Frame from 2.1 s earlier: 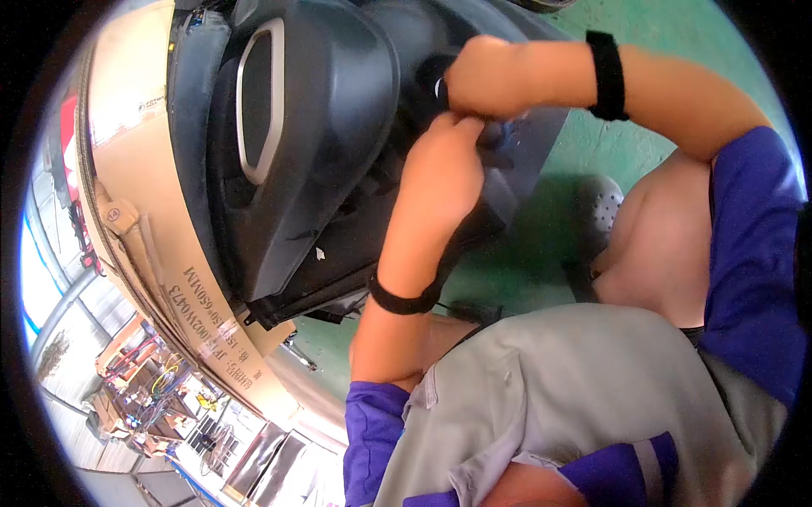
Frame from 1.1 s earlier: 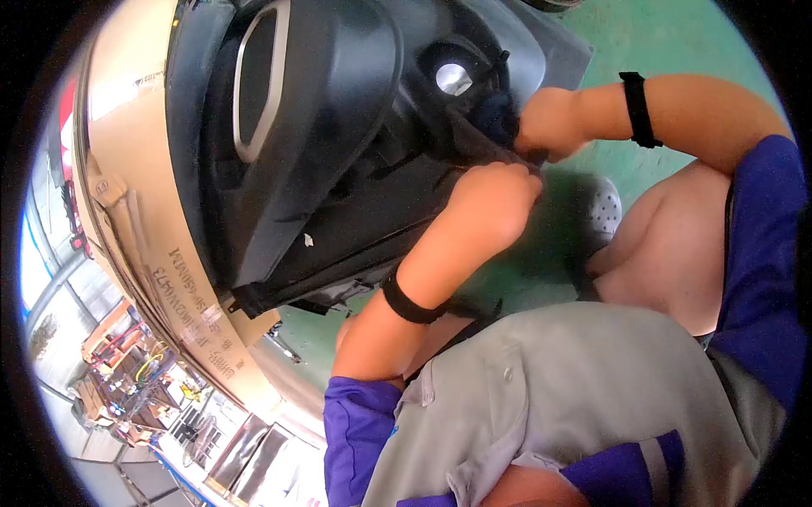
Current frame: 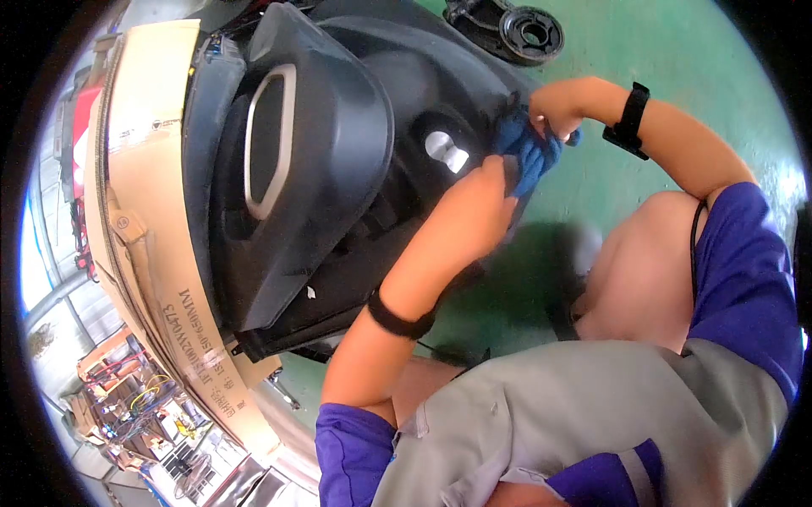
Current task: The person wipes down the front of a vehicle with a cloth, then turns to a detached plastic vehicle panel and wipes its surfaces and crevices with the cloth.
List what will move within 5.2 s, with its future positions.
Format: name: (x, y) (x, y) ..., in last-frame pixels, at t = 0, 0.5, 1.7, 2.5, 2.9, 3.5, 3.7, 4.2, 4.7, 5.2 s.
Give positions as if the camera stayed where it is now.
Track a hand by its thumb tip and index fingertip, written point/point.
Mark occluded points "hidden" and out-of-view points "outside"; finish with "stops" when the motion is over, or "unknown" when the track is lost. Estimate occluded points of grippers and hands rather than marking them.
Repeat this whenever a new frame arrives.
blue and gray cleaning cloth: (528, 150) (519, 136) (496, 97) (481, 98) (427, 73) (461, 80) (495, 95) (455, 69) (461, 68) (482, 57)
left hand: (515, 201)/(499, 165) (527, 203)/(505, 172) (501, 132)/(462, 103) (492, 130)/(463, 129) (458, 95)/(431, 96) (480, 112)/(459, 113) (487, 125)/(466, 119) (483, 90)/(447, 96) (485, 98)/(461, 93) (493, 113)/(474, 80)
right hand: (563, 134)/(549, 136) (531, 125)/(517, 113) (499, 81)/(500, 82) (464, 77)/(478, 80) (417, 53)/(402, 43) (450, 64)/(459, 48) (474, 69)/(499, 81) (440, 55)/(435, 43) (460, 63)/(472, 59) (461, 28)/outside

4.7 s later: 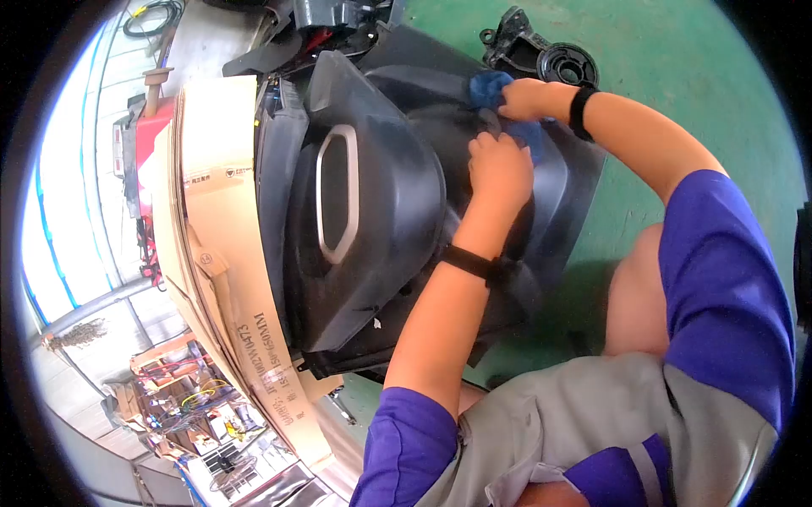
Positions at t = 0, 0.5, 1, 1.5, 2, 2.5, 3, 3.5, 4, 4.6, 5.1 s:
blue and gray cleaning cloth: (505, 120) (519, 115) (512, 152) (465, 118) (509, 141) (470, 131) (492, 136) (530, 149) (490, 135) (515, 136) (444, 82)
left hand: (527, 152)/(506, 148) (532, 172)/(513, 142) (529, 195)/(499, 167) (514, 147)/(487, 146) (528, 176)/(498, 163) (526, 168)/(493, 158) (525, 174)/(495, 161) (521, 191)/(505, 175) (516, 176)/(496, 161) (523, 183)/(512, 170) (514, 143)/(494, 125)
right hand: (504, 114)/(516, 106) (497, 85)/(482, 52) (488, 134)/(464, 117) (472, 114)/(438, 103) (489, 124)/(474, 110) (468, 125)/(430, 117) (479, 119)/(467, 110) (516, 121)/(517, 109) (480, 124)/(457, 106) (494, 116)/(489, 101) (465, 92)/(427, 78)

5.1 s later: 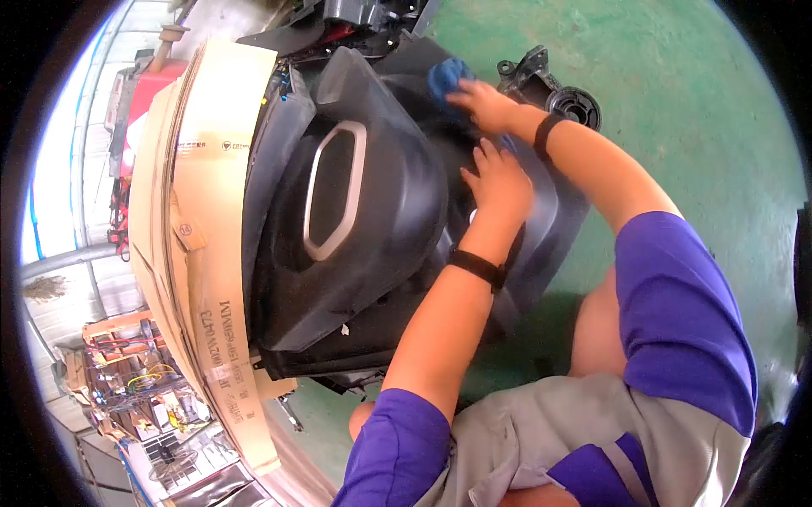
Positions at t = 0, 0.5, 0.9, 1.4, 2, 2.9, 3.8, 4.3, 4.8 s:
blue and gray cleaning cloth: (459, 101) (478, 125) (504, 147) (602, 213) (451, 132) (295, 340) (307, 324) (315, 312) (266, 305)
left hand: (516, 172)/(499, 152) (515, 171)/(498, 155) (514, 184)/(500, 167) (558, 244)/(556, 245) (423, 211)/(433, 195) (273, 350)/(286, 328) (281, 336)/(280, 315) (289, 330)/(278, 309) (247, 333)/(226, 317)
right hand: (474, 115)/(443, 94) (488, 123)/(453, 100) (506, 132)/(497, 123) (605, 182)/(604, 180) (451, 81)/(457, 75) (333, 369)/(323, 326) (323, 293)/(292, 275) (344, 268)/(323, 264) (288, 212)/(254, 210)

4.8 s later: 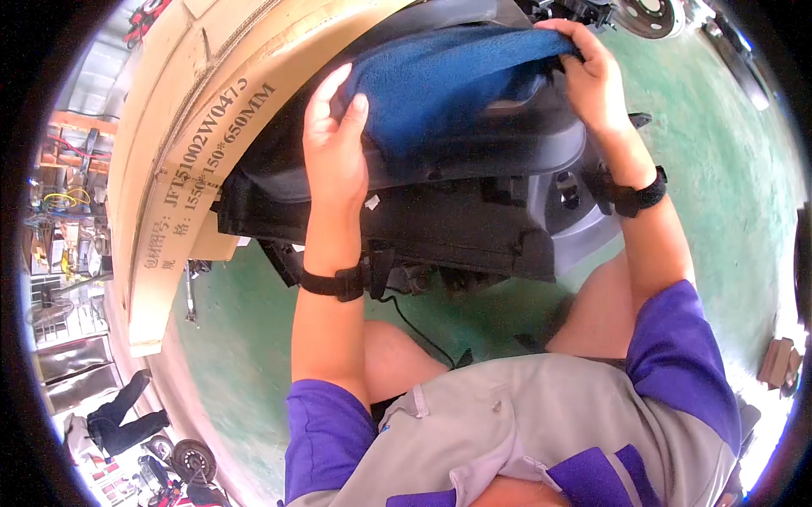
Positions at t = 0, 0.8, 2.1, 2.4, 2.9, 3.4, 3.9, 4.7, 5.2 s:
blue and gray cleaning cloth: (438, 86) (460, 124) (531, 90) (467, 106) (498, 101) (543, 67) (546, 50) (489, 58) (472, 100)
left hand: (363, 98)/(348, 66) (439, 158)/(443, 117) (547, 124)/(533, 107) (450, 119)/(442, 105) (503, 130)/(489, 107) (537, 89)/(532, 70) (521, 46)/(521, 41) (448, 49)/(463, 45) (432, 99)/(446, 86)
right hand: (563, 54)/(542, 26) (479, 124)/(485, 86) (557, 84)/(545, 74) (500, 122)/(499, 110) (534, 104)/(519, 96) (561, 68)/(544, 53) (566, 65)/(558, 47) (540, 72)/(533, 66) (525, 125)/(519, 119)

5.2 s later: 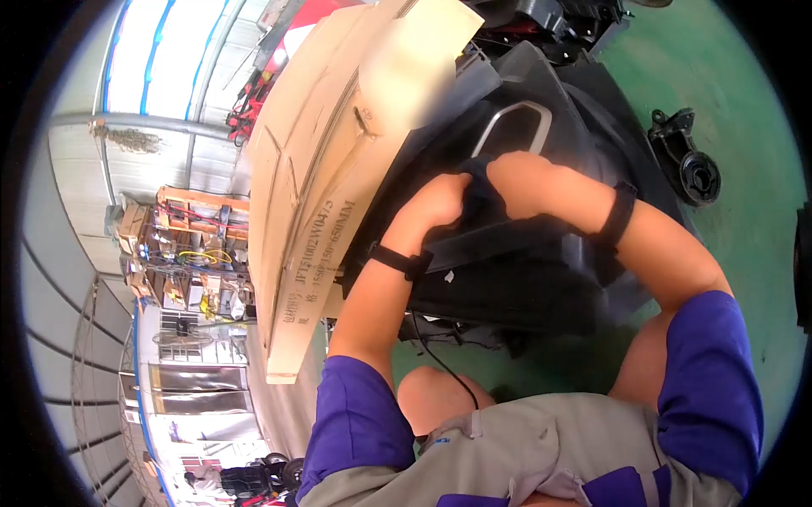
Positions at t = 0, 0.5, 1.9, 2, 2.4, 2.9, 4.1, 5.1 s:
blue and gray cleaning cloth: (478, 190) (492, 170) (550, 106) (549, 104) (549, 126) (520, 152) (551, 111) (510, 136)
left hand: (453, 196)/(467, 177) (466, 193)/(474, 171) (537, 136)/(539, 134) (540, 128)/(541, 125) (532, 149)/(541, 135) (489, 197)/(506, 181) (544, 124)/(539, 122) (497, 138)/(495, 143)
right hand: (516, 202)/(515, 196) (517, 178)/(513, 156) (557, 108)/(540, 97) (563, 104)/(542, 93) (572, 119)/(549, 107) (532, 196)/(535, 172) (576, 102)/(547, 89) (536, 124)/(528, 119)

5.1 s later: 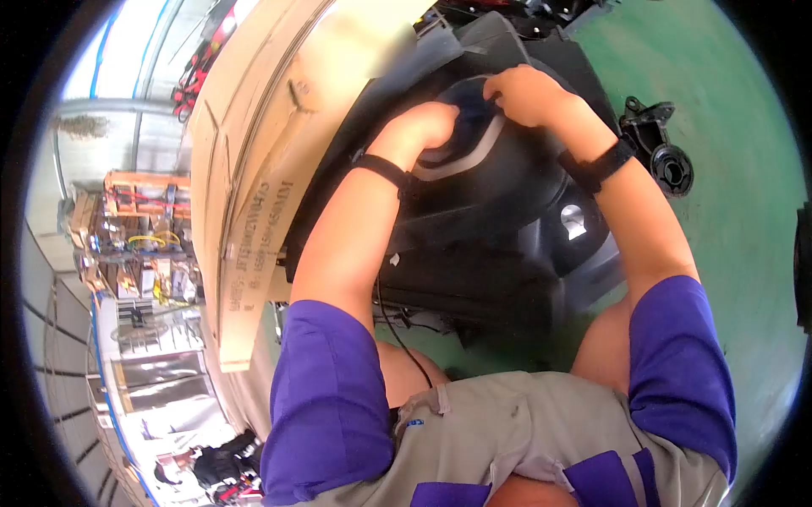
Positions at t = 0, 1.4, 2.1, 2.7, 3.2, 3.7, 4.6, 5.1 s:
blue and gray cleaning cloth: (467, 112) (317, 235) (330, 262) (322, 283) (330, 273) (317, 254) (309, 276) (318, 276)
left hand: (452, 113)/(448, 118) (322, 237)/(307, 221) (338, 279)/(330, 264) (315, 284)/(314, 280) (343, 288)/(339, 275) (322, 266)/(321, 258) (291, 290)/(296, 290) (324, 287)/(315, 280)
right hand: (498, 102)/(489, 95) (320, 235)/(319, 220) (346, 277)/(341, 263) (337, 299)/(328, 277) (353, 299)/(352, 275) (328, 281)/(327, 259) (327, 269)/(319, 264) (338, 285)/(329, 272)

